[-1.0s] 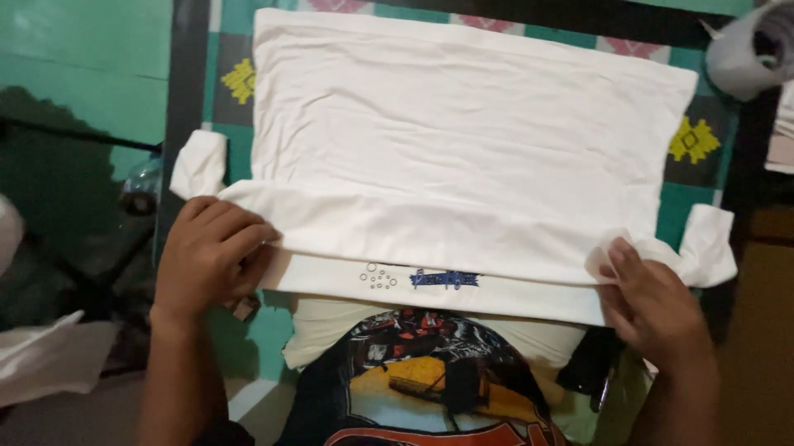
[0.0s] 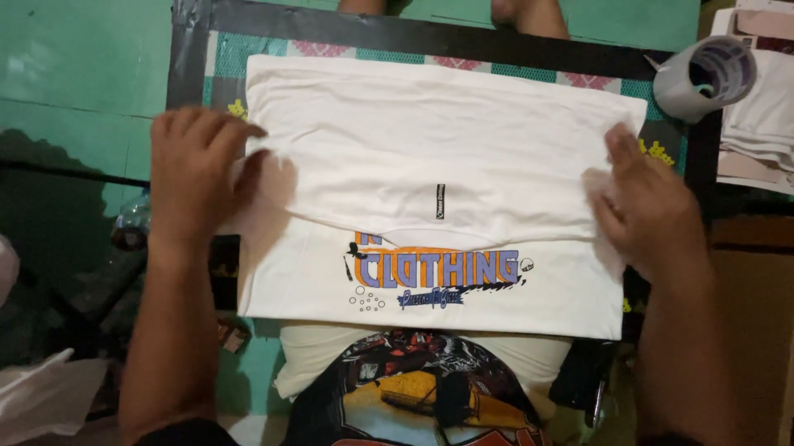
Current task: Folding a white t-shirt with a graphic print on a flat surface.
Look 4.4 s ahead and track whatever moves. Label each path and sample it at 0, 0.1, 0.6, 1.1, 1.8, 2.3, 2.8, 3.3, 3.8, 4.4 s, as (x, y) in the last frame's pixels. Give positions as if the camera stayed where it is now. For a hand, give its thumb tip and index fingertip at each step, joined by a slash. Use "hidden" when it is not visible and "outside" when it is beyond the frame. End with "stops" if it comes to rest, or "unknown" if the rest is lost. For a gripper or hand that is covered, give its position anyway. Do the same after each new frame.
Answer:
left hand: (266, 153)/(260, 135) (293, 185)/(288, 170) (307, 213)/(312, 205) (303, 139)/(308, 135) (322, 75)/(320, 72) (351, 121)/(364, 89) (433, 190)/(432, 122) (567, 203)/(583, 147) (584, 198)/(609, 111) (612, 219)/(626, 131)
right hand: (593, 195)/(610, 137) (567, 224)/(584, 160) (542, 240)/(523, 220) (582, 173)/(577, 141) (550, 102)/(557, 45) (519, 98)/(519, 70) (585, 143)/(618, 93) (706, 209)/(760, 139) (720, 179)/outside (730, 188)/outside

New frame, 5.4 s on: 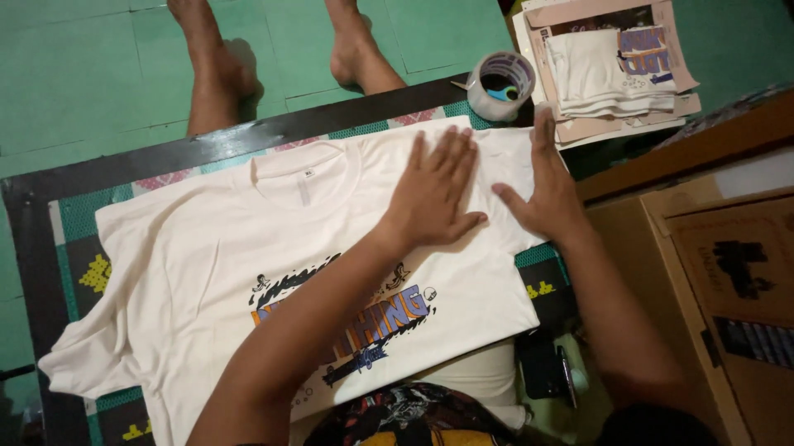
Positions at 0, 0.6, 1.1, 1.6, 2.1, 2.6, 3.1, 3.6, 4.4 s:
white t-shirt with graphic print: (329, 273) (322, 272) (322, 286) (319, 285) (314, 288) (314, 288) (306, 289) stops
left hand: (488, 218)/(475, 145) (457, 267)/(438, 192) (143, 309)/(94, 281) (80, 301)/(74, 297) (17, 292)/(7, 300) (32, 311)/(26, 328) (69, 369)/(32, 384) (31, 414)/outside (134, 311)/(50, 289)
right hand: (492, 185)/(540, 112) (502, 177)/(551, 113) (337, 257)/(306, 206) (246, 287)/(198, 244) (251, 282)/(204, 238) (248, 284)/(200, 238) (252, 280)/(204, 235) (250, 279)/(201, 233) (258, 279)/(206, 235)

